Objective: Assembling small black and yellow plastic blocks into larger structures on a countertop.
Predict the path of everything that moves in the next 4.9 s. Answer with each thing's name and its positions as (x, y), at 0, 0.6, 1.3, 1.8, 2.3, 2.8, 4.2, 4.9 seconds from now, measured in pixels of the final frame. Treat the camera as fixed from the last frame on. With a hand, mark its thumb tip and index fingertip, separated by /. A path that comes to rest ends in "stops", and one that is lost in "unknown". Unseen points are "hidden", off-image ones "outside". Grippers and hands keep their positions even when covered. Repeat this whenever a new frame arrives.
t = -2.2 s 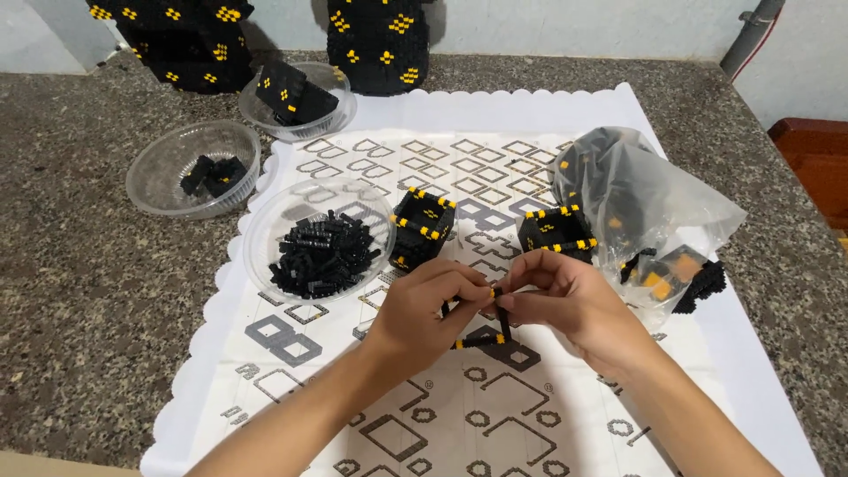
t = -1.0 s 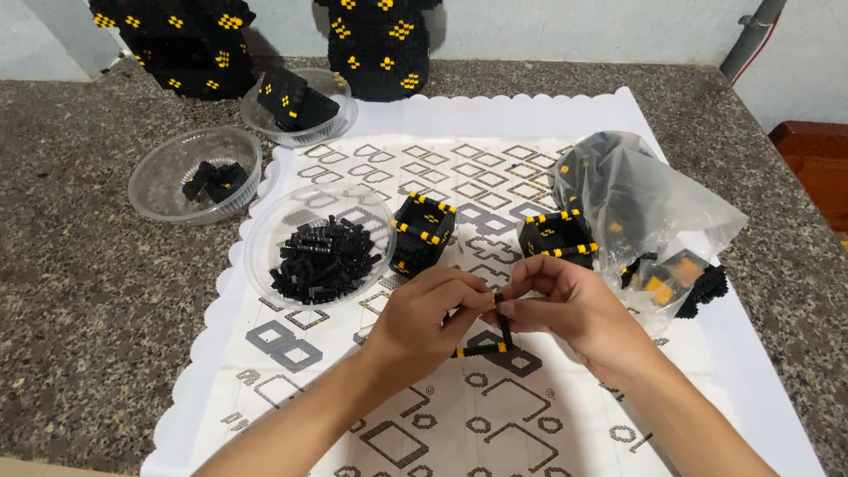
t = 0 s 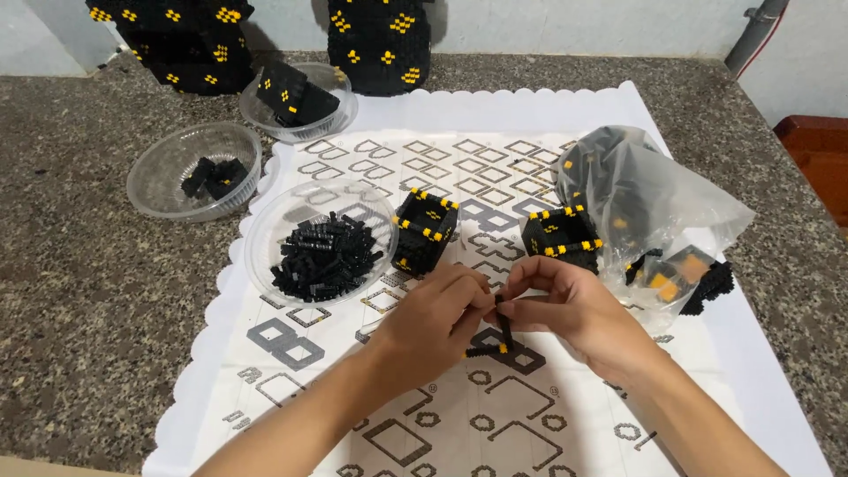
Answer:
small white plastic mallet: hidden hidden (447, 294) (458, 292) (491, 294) (509, 306) hidden hidden
left hand: (488, 304)/(479, 312) (488, 312)/(486, 310) (433, 243)/(438, 219) (449, 315)/(449, 299) (478, 297)/(487, 302) (497, 304)/(506, 316) (506, 297)/(518, 285) (509, 305)/(512, 299)
right hand: (503, 309)/(500, 290) (500, 312)/(502, 295) (502, 306)/(494, 295) (504, 309)/(498, 296) (509, 338)/(504, 281) (511, 344)/(510, 278) (518, 333)/(515, 285) (523, 324)/(520, 284)

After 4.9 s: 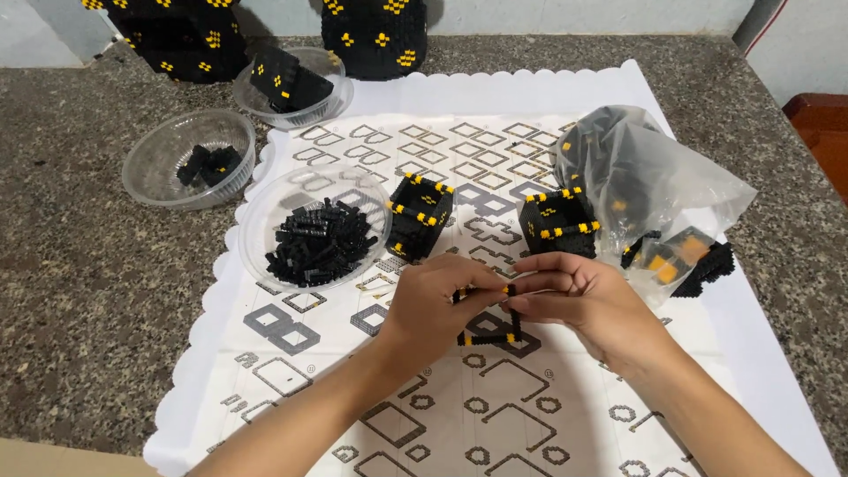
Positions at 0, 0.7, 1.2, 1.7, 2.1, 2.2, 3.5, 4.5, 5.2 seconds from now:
left hand: (502, 288)/(505, 282) (500, 290)/(502, 292) (498, 294)/(492, 299) (496, 303)/(492, 310) (470, 275)/(474, 268) (455, 279)/(465, 263) (496, 283)/(505, 283) (505, 297)/(514, 290) (505, 290)/(507, 279)
right hand: (517, 308)/(515, 268) (517, 309)/(513, 268) (516, 315)/(513, 272) (511, 321)/(508, 277) (511, 322)/(506, 282) (519, 314)/(514, 273) (512, 332)/(510, 266) stops

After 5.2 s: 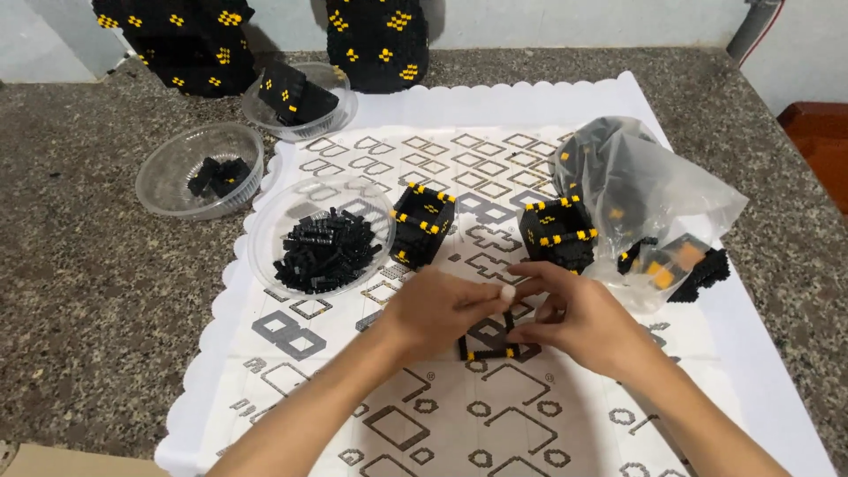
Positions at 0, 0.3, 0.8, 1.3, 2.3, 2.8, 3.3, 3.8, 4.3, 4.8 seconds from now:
black and yellow square block frame: (488, 333) (486, 333) (492, 332) (498, 314) (502, 313) (500, 313) (498, 323) stops
small white plastic mallet: (501, 294) (502, 294) (477, 285) hidden hidden hidden (449, 288) stops
left hand: (504, 297)/(506, 286) (500, 297)/(508, 292) (476, 278)/(484, 273) (486, 293)/(490, 282) (486, 289)/(490, 276) (468, 274)/(478, 264) (350, 256)/(357, 219) (332, 229)/(347, 221) (325, 271)/(337, 240) (331, 282)/(346, 242)
right hand: (510, 340)/(511, 276) (509, 339)/(511, 272) (516, 330)/(509, 279) (523, 307)/(517, 268) (535, 287)/(524, 273) (536, 290)/(524, 273) (530, 296)/(518, 280) stops

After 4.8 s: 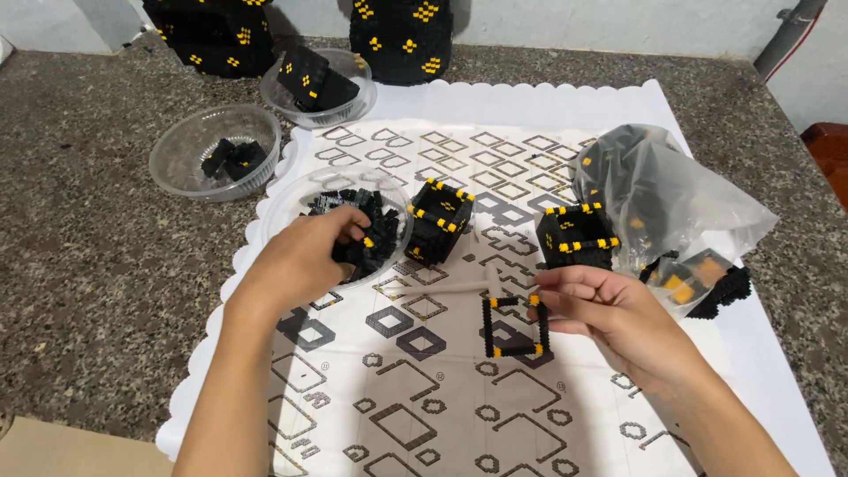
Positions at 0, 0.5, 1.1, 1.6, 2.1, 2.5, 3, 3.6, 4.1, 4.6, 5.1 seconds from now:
left hand: (346, 273)/(363, 233) (369, 250)/(376, 224) (372, 244)/(382, 226) (354, 202)/(371, 192) (503, 299)/(516, 287) (512, 308)/(505, 309) (509, 305)/(509, 308) (513, 306)/(514, 305) (512, 305)/(510, 307) (515, 307)/(516, 306) (513, 302)/(514, 298)
right hand: (549, 301)/(536, 281) (547, 301)/(534, 282) (542, 303)/(530, 285) (539, 305)/(529, 288) (531, 309)/(521, 291) (535, 308)/(525, 288) (531, 311)/(520, 290) (533, 310)/(521, 290) (533, 307)/(524, 287) (531, 312)/(520, 285) (534, 304)/(524, 276)

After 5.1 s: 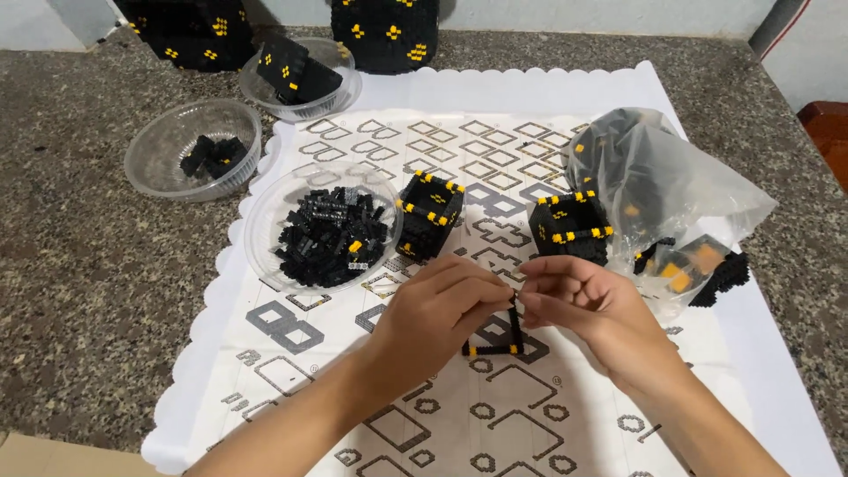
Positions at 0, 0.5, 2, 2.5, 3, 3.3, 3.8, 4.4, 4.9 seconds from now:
left hand: (504, 299)/(505, 295) (503, 301)/(506, 299) (502, 307)/(504, 304) (501, 307)/(497, 308) (503, 309)/(496, 315) (503, 311)/(496, 314) (495, 303)/(498, 302) stops
right hand: (527, 299)/(517, 270) (527, 304)/(518, 270) (527, 312)/(522, 274) (528, 311)/(520, 270) (529, 310)/(520, 271) (526, 315)/(521, 274) (523, 306)/(512, 288) (537, 306)/(529, 269) (533, 320)/(533, 274)

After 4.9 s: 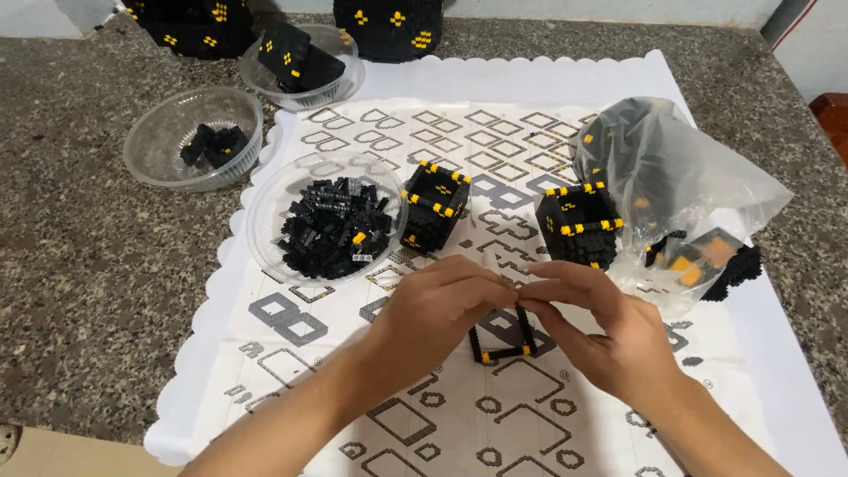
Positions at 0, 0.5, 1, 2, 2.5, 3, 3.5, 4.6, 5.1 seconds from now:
right hand: (541, 313)/(542, 266) (537, 299)/(549, 250) (536, 303)/(553, 266) (545, 309)/(566, 272) (543, 307)/(580, 268) (544, 307)/(573, 264) (539, 299)/(539, 246) (527, 312)/(521, 269) (531, 318)/(521, 269)

